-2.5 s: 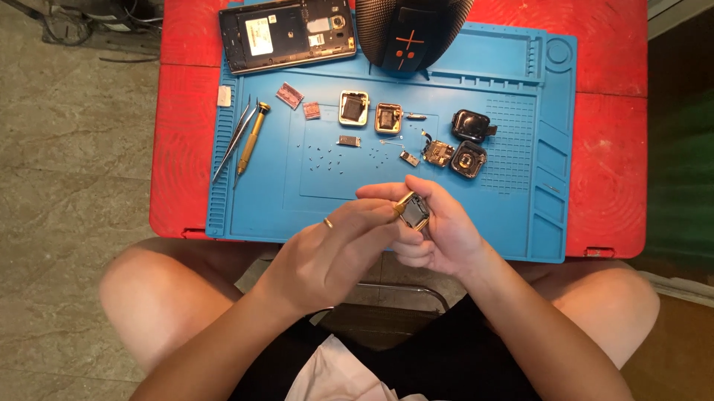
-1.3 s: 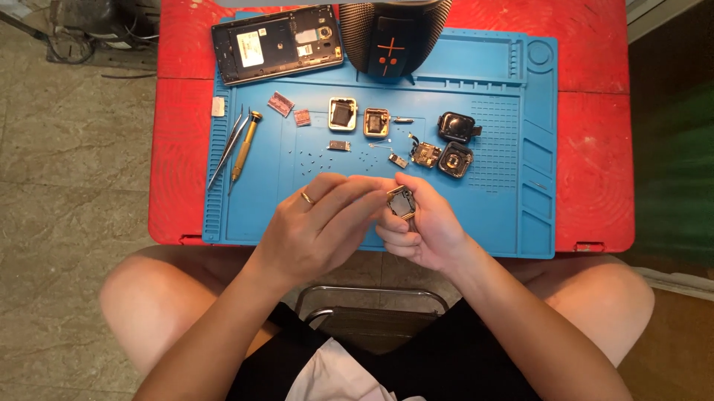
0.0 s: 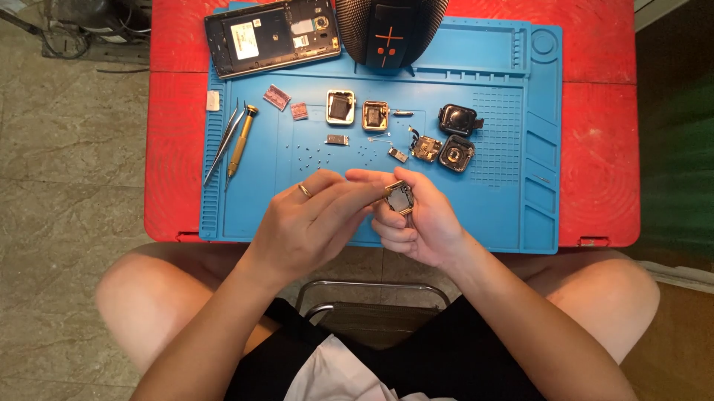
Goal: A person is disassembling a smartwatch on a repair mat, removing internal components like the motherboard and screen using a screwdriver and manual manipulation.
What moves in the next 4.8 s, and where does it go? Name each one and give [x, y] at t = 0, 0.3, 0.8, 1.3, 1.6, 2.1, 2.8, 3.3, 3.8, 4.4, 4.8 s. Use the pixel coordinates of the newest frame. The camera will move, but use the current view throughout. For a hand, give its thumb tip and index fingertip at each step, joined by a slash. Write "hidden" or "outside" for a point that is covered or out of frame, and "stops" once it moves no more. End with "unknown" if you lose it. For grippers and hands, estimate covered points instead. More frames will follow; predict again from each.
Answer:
gold precision screwdriver: [382, 194] [371, 197] [372, 196] [297, 164] [303, 166] [293, 163] [367, 204] [374, 207] [379, 206] stops
left hand: [366, 193]/[387, 186] [365, 196]/[381, 188] [364, 199]/[378, 190] [306, 159]/[301, 145] [317, 161]/[314, 145] [305, 161]/[305, 141] [354, 199]/[360, 216] [355, 202]/[368, 216] [358, 200]/[375, 211] stops
right hand: [398, 169]/[350, 175] [398, 169]/[350, 173] [400, 169]/[350, 173] [409, 181]/[380, 164] [385, 191]/[359, 162] [381, 192]/[360, 164] [403, 163]/[379, 193] [400, 159]/[379, 197] [398, 160]/[378, 196] stops

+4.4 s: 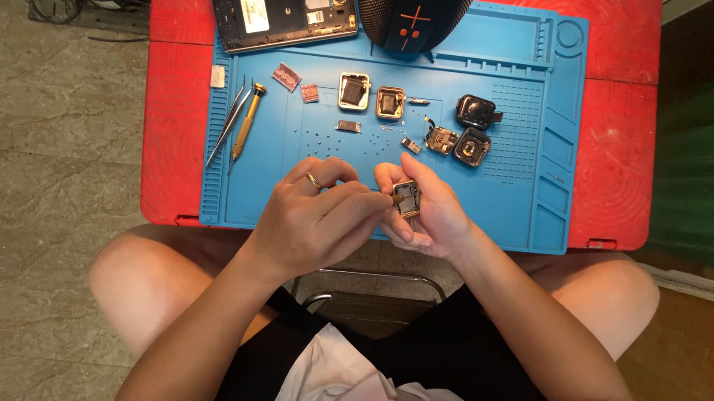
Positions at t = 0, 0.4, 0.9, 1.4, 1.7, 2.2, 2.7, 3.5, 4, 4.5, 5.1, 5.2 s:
gold precision screwdriver: [395, 199] [396, 200] [398, 200] [400, 200] [401, 200] [390, 202] [373, 200] [374, 201] [372, 201] [364, 203] [296, 160] [299, 158]
left hand: [372, 195]/[389, 205] [376, 194]/[390, 207] [380, 201]/[406, 203] [377, 200]/[407, 201] [375, 199]/[402, 200] [371, 198]/[398, 195] [372, 198]/[392, 190] [375, 196]/[391, 195] [377, 197]/[392, 191] [371, 201]/[381, 189] [313, 158]/[317, 132] [316, 156]/[321, 130]
right hand: [408, 153]/[388, 189] [406, 155]/[387, 189] [404, 156]/[383, 191] [403, 155]/[385, 192] [402, 154]/[384, 191] [402, 155]/[379, 192] [406, 152]/[377, 185] [418, 148]/[385, 188] [416, 148]/[385, 188] [420, 149]/[386, 185] [390, 179]/[367, 154] [391, 176]/[370, 147]

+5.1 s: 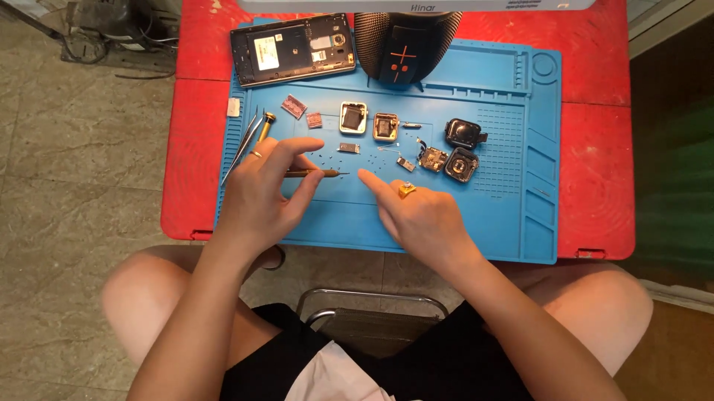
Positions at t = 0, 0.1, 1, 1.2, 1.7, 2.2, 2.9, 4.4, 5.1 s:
open gold smartwatch case: hidden hidden hidden hidden [415, 196] [408, 196] [408, 190] [404, 180] [411, 182]
gold precision screwdriver: [302, 174] [305, 173] [314, 175] [305, 169] [300, 153] [337, 208] [503, 385] [364, 187] [362, 179]
left hand: [317, 172]/[321, 149] [320, 171]/[324, 148] [323, 173]/[332, 148] [316, 168]/[319, 140] [299, 142]/[296, 123] [332, 173]/[354, 171] [400, 227]/[415, 226] [354, 194]/[369, 186] [355, 187]/[356, 178]
right hand: [388, 192]/[366, 169] [389, 189]/[369, 163] [390, 193]/[364, 171] [389, 193]/[367, 170] [413, 191]/[403, 180] [409, 207]/[381, 182] [409, 198]/[383, 171] [414, 164]/[376, 160] [419, 161]/[391, 168]

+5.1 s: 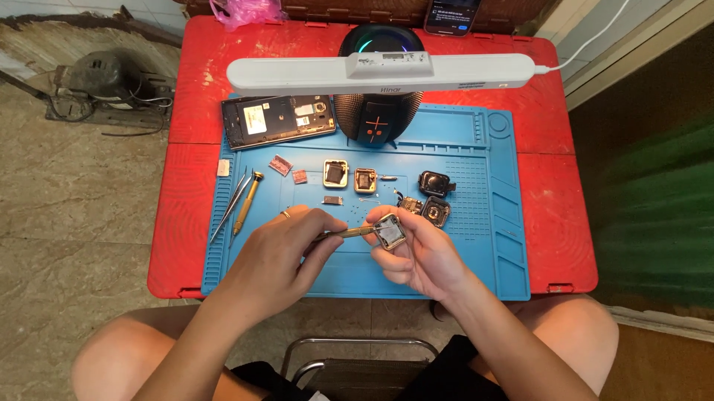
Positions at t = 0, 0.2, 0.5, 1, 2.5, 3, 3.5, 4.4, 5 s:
gold precision screwdriver: [344, 234] [349, 235] [356, 234] [363, 239] [371, 242] [371, 240] [368, 241] hidden hidden
left hand: [337, 242]/[338, 233] [340, 238]/[342, 241] [348, 237]/[347, 244] [351, 241]/[352, 251] [345, 242]/[347, 257] [349, 245]/[362, 245] [346, 242]/[358, 244] [347, 246]/[372, 232] [347, 242]/[360, 239]

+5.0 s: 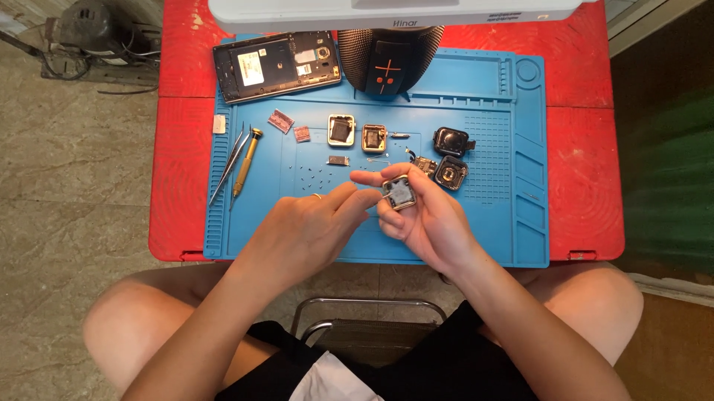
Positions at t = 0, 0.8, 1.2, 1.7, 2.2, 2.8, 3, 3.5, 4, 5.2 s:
open gold smartwatch case: [399, 193] [429, 181] [427, 181] [409, 187] [400, 198] [401, 198] [404, 198] [412, 190] stops
gold precision screwdriver: hidden hidden hidden [377, 205] hidden hidden hidden hidden hidden [397, 212]
left hand: [353, 207]/[367, 204] [327, 216]/[362, 191] [323, 217]/[357, 182] [362, 206]/[365, 213] [366, 203]/[369, 216] [376, 206]/[373, 216] [381, 207]/[378, 215] [370, 205]/[382, 217] [375, 207]/[380, 218] [389, 217]/[396, 213]
right hand: [409, 176]/[386, 175] [441, 167]/[417, 165] [438, 168]/[416, 163] [417, 174]/[392, 163] [414, 184]/[389, 176] [412, 183]/[391, 178] [414, 182]/[401, 182] [424, 172]/[419, 176] stops

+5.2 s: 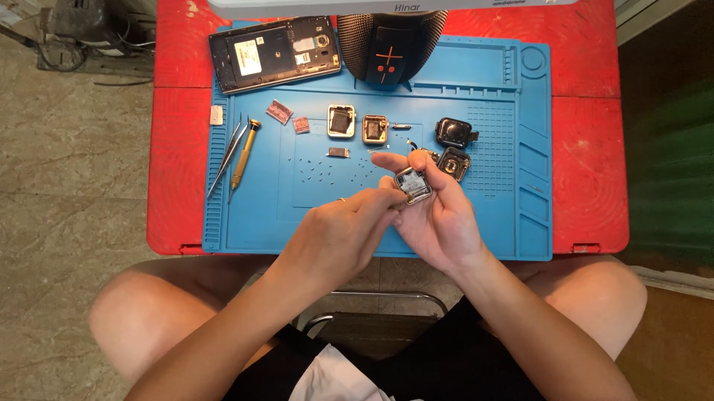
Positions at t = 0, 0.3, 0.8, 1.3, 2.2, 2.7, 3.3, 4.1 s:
open gold smartwatch case: [413, 185] [411, 186] [407, 189] [406, 191] [422, 179] [432, 174] [416, 169] [396, 210]
gold precision screwdriver: [398, 205] [401, 204] [397, 204] hidden hidden hidden [320, 197] [299, 148]
left hand: [390, 211]/[397, 206] [386, 211]/[394, 205] [373, 207]/[394, 199] [384, 208]/[392, 203] [371, 203]/[387, 192] [314, 209]/[344, 192] [310, 201]/[319, 197] [281, 124]/[315, 150]
right hand: [426, 164]/[422, 170] [425, 165]/[421, 172] [420, 169]/[417, 175] [417, 167]/[413, 172] [436, 157]/[429, 161] [440, 166]/[434, 155] [430, 158]/[392, 132] [398, 185]/[375, 207]

